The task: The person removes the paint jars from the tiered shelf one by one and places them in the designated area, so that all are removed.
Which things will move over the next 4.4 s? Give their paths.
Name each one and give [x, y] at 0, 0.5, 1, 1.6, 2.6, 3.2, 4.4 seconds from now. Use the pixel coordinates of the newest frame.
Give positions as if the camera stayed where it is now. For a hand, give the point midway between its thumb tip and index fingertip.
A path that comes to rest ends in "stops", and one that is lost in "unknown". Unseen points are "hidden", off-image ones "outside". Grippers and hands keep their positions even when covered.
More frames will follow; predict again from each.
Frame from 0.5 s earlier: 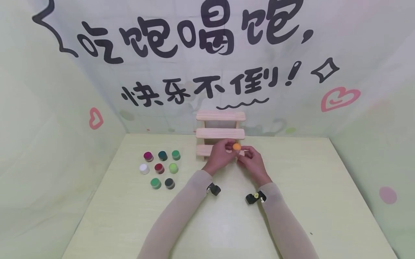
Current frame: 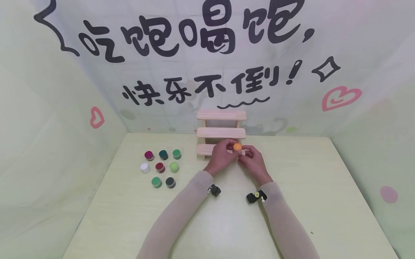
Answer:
orange-lidded paint jar: [237, 147] [233, 147] [230, 150] [209, 155] [173, 161] [156, 171] [140, 181]
left hand: [240, 148] [237, 148] [233, 151] [212, 156] [175, 161] [157, 169] [141, 179]

